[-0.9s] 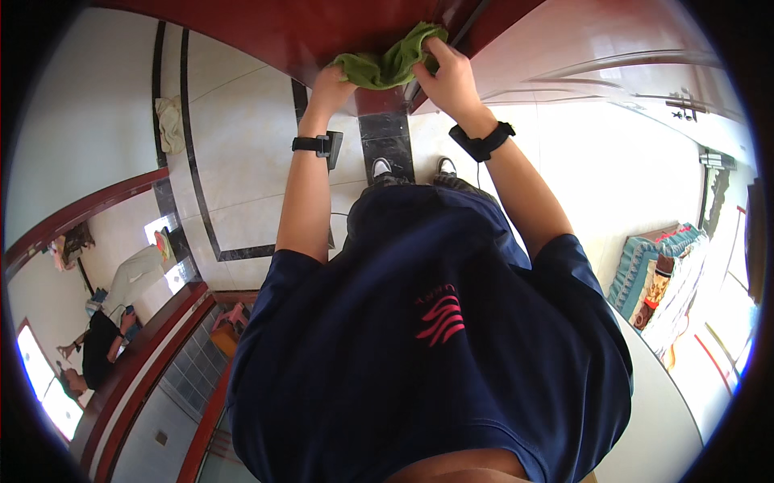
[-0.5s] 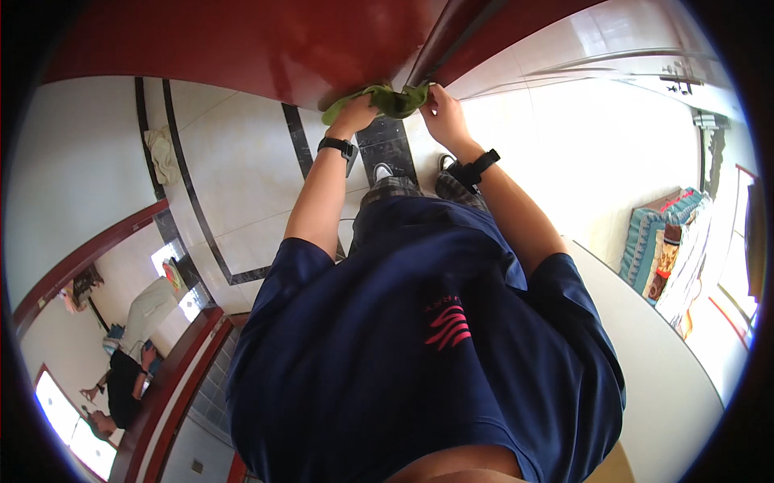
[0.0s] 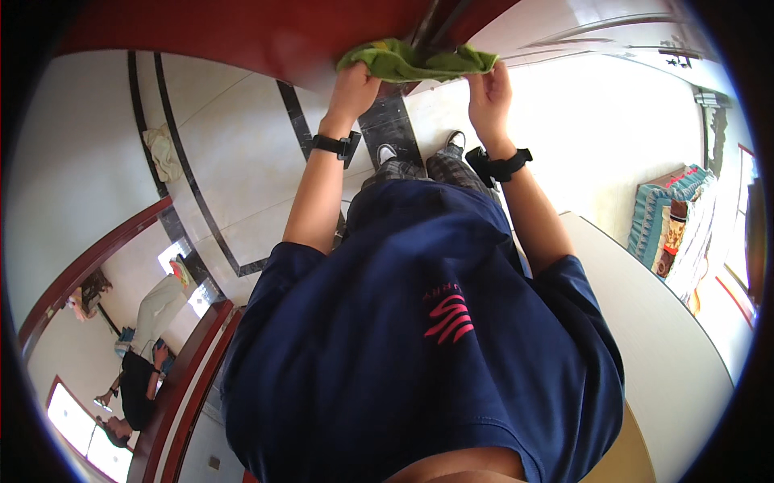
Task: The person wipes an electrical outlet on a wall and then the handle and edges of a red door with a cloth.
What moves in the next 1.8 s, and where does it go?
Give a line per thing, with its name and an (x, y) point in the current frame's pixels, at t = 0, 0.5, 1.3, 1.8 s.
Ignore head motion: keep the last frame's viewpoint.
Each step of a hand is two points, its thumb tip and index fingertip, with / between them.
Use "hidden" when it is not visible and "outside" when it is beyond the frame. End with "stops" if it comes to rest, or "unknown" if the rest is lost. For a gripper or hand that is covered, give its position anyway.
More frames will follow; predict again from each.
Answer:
green cloth: (414, 64) (322, 56) (353, 58) (372, 50)
left hand: (379, 70)/(376, 66) (265, 62)/(264, 52) (323, 72)/(315, 64) (336, 57)/(332, 51)
right hand: (469, 69)/(472, 58) outside (407, 41)/(398, 19) (456, 43)/(453, 23)

